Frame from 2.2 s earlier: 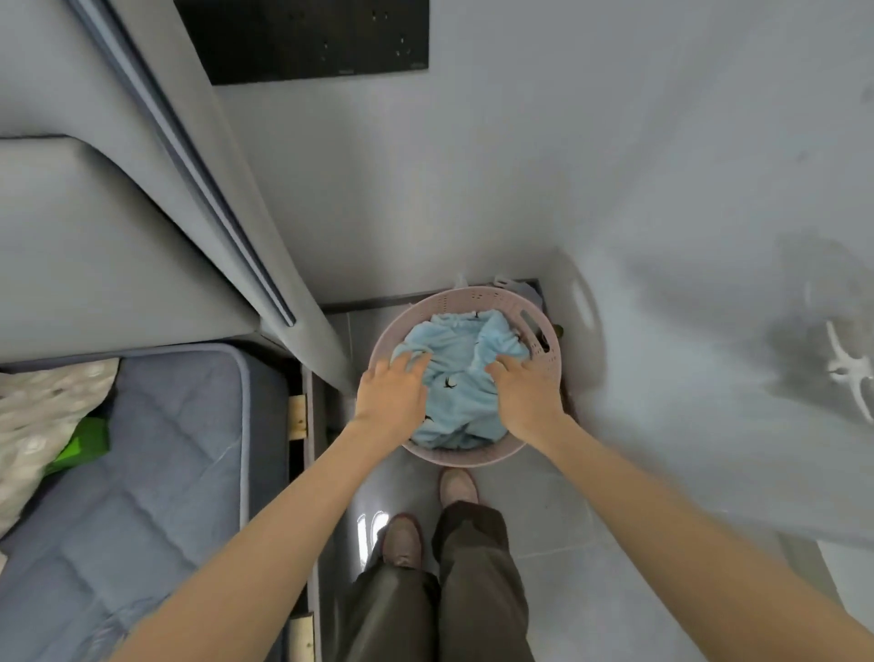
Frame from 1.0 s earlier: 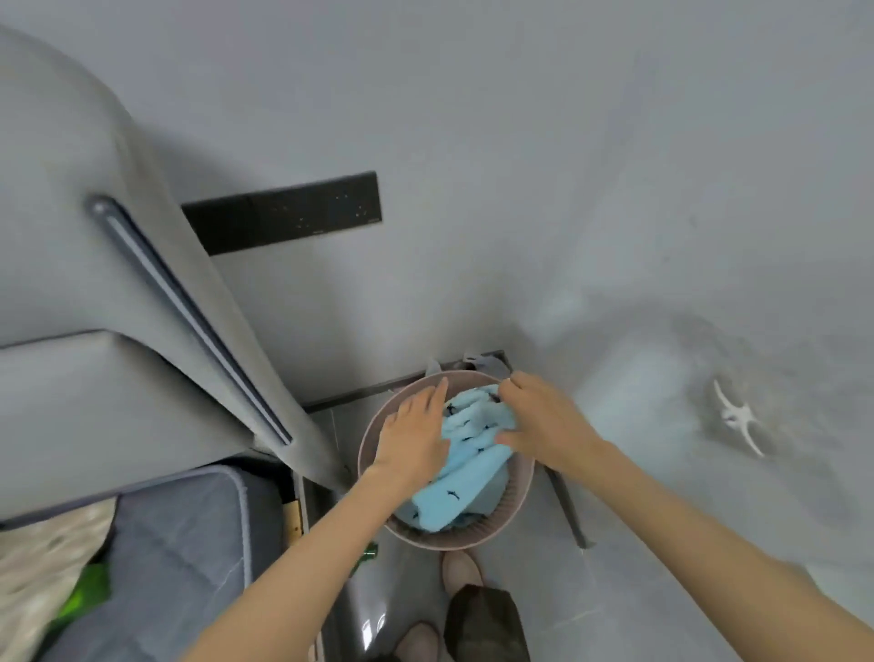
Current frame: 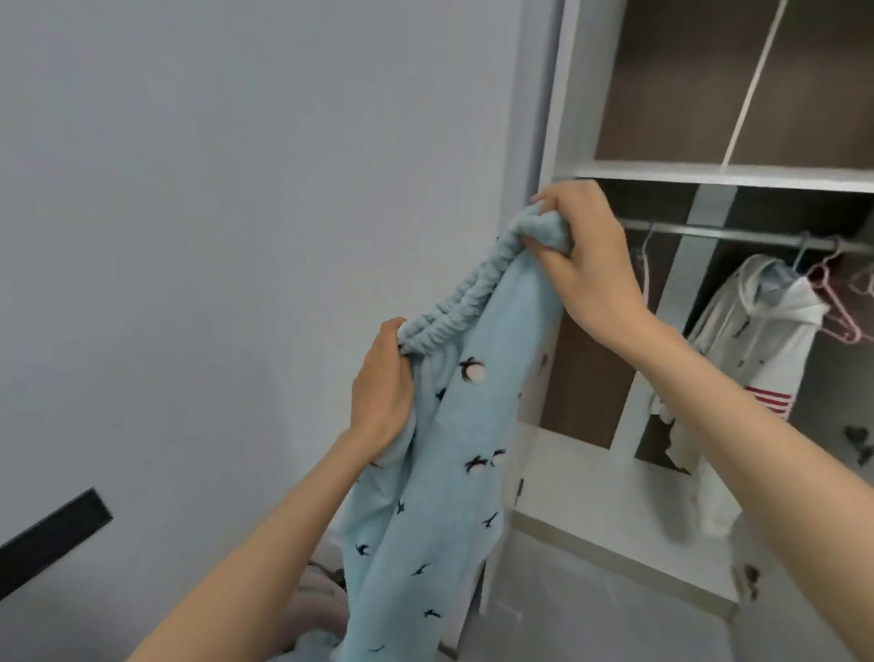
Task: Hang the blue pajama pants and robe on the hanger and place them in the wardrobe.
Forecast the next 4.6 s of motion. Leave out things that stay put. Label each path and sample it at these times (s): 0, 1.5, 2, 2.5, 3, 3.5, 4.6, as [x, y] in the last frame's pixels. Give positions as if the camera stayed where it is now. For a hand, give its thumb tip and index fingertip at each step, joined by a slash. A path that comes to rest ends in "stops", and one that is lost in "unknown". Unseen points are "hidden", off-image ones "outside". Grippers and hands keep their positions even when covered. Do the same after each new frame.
light blue pajama pants: [437, 478] [724, 532] [652, 446] [601, 417] [561, 382] [559, 382] [636, 461]
pale pink plastic hanger: [645, 270] [645, 270] [645, 270] [645, 270] [642, 270] [646, 264] [771, 349]
left hand: [408, 347]/[416, 331] [802, 407]/[795, 390] [679, 316]/[671, 315] [637, 305]/[634, 310] [618, 272]/[616, 277] [613, 275]/[608, 281] [733, 350]/[728, 327]
right hand: [539, 240]/[539, 225] outside [767, 352]/[747, 329] [675, 323]/[662, 309] [632, 276]/[642, 261] [647, 265]/[651, 253] [818, 356]/[807, 364]

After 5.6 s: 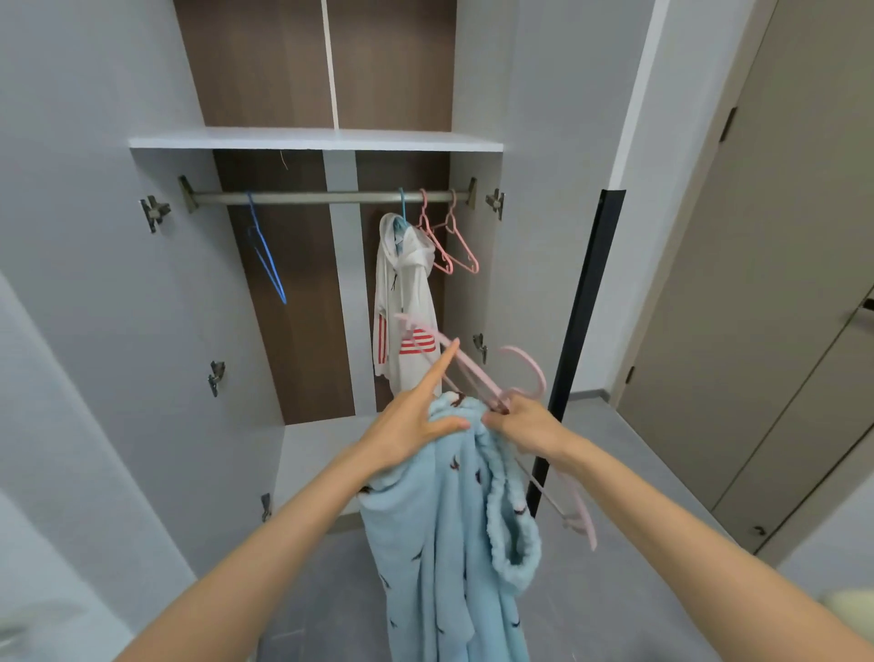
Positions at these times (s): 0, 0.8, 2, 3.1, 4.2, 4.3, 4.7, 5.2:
light blue pajama pants: [448, 532] [384, 515] [415, 475] [395, 450] [426, 475] [437, 474] [454, 459] [431, 468]
pale pink plastic hanger: [498, 403] [458, 399] [488, 398] [497, 316] [446, 377] [450, 371] [461, 373] [462, 328]
left hand: [475, 418]/[458, 339] [346, 374]/[348, 374] [443, 337]/[453, 334] [452, 301]/[460, 291] [404, 367]/[414, 361] [407, 370]/[416, 358] [411, 383]/[425, 367] [424, 339]/[429, 330]
right hand: [481, 413]/[484, 416] [458, 404]/[458, 408] [472, 381]/[480, 415] [429, 423]/[448, 392] [560, 416]/[562, 411] [547, 397]/[548, 391] [597, 375]/[606, 374] [540, 430]/[537, 432]

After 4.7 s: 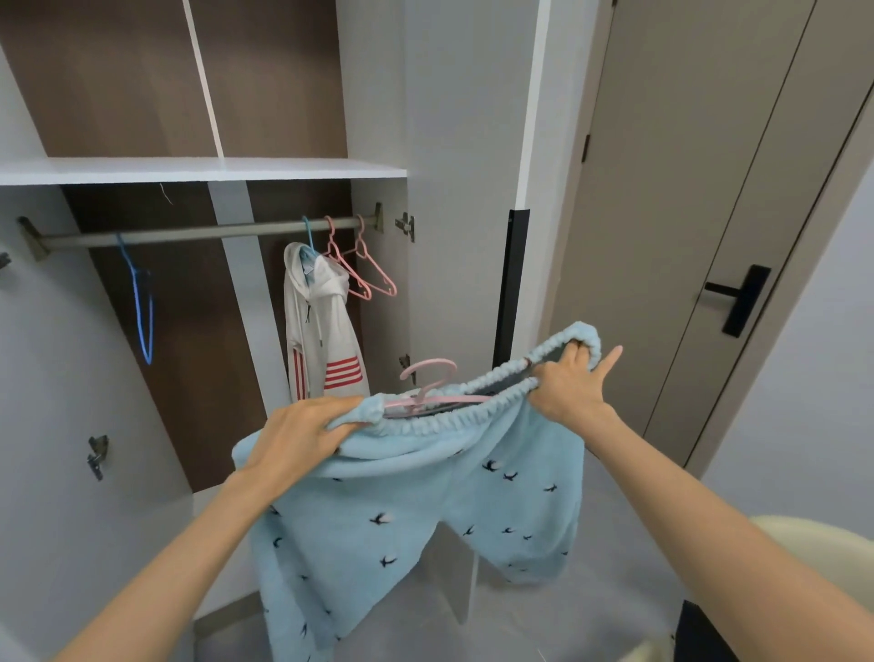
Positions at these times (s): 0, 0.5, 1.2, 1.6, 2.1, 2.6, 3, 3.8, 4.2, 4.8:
light blue pajama pants: [417, 491] [394, 507] [392, 510] [422, 516] [412, 513] [417, 525] [429, 534] [459, 494] [446, 495] [430, 509]
pale pink plastic hanger: [417, 403] [411, 356] [416, 363] [414, 387] [421, 379] [421, 371] [434, 378] [473, 325] [455, 368] [448, 355]
left hand: [361, 422]/[373, 401] [369, 373]/[372, 363] [371, 380]/[372, 363] [369, 398]/[376, 389] [382, 391]/[376, 387] [368, 372]/[376, 389] [355, 329]/[370, 343] [357, 339]/[337, 361] [313, 313]/[307, 321] [382, 353]/[374, 377]
right hand: [535, 380]/[540, 377] [493, 442]/[489, 445] [536, 354]/[533, 357] [587, 305]/[579, 298] [572, 298]/[574, 286] [476, 365]/[496, 374] [486, 359]/[506, 384] [532, 327]/[549, 362] [507, 366]/[549, 392] [513, 350]/[513, 369]

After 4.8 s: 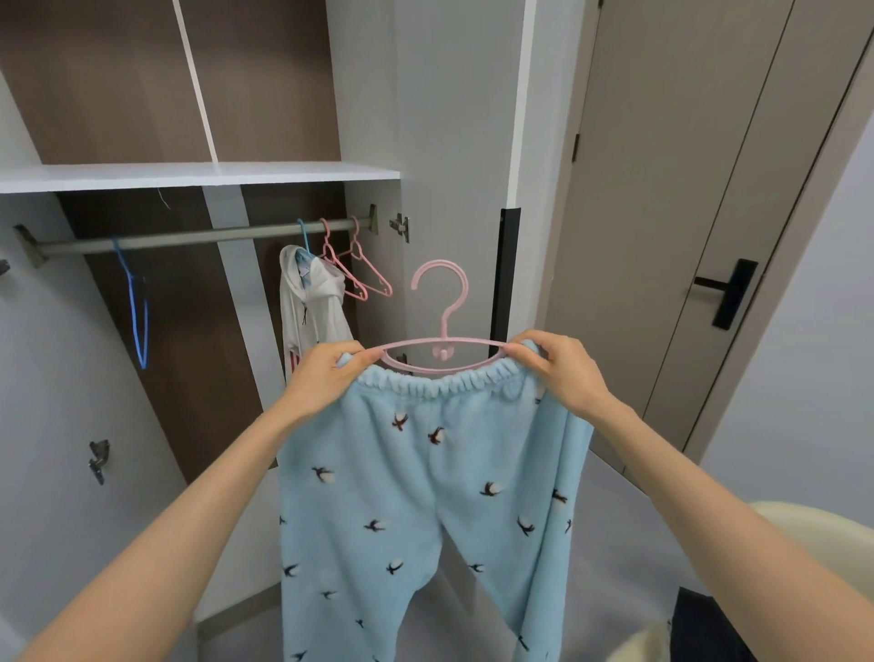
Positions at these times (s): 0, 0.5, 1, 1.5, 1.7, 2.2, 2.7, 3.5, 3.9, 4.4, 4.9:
light blue pajama pants: [430, 498] [412, 491] [416, 515] [416, 506] [405, 500] [346, 454] [290, 390] [289, 370] [293, 375] [285, 375] [284, 392]
pale pink plastic hanger: [444, 349] [427, 339] [413, 350] [396, 342] [379, 337] [304, 311] [255, 271] [269, 261] [272, 271] [265, 266] [264, 269]
left hand: [380, 349]/[373, 373] [359, 332]/[355, 359] [347, 348]/[351, 361] [308, 359]/[300, 333] [287, 358]/[273, 332] [254, 344]/[242, 318] [210, 284]/[209, 270] [276, 272]/[277, 276] [281, 283]/[283, 288] [266, 284]/[265, 282] [219, 277]/[223, 269]
right hand: [506, 344]/[507, 362] [516, 353]/[524, 366] [439, 339]/[461, 356] [420, 337]/[435, 357] [400, 332]/[408, 353] [319, 313]/[313, 321] [258, 275]/[249, 277] [264, 254]/[253, 250] [267, 265]/[258, 265] [274, 262]/[273, 260] [265, 264]/[260, 259]

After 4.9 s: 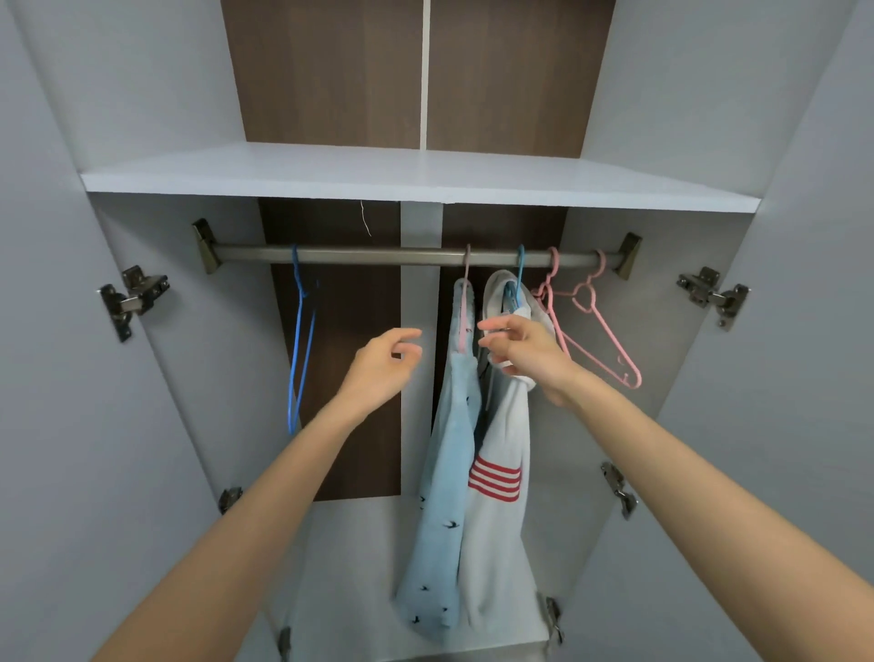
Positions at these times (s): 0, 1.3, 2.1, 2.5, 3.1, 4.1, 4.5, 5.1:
right hand: [489, 339]/[479, 326] outside unknown

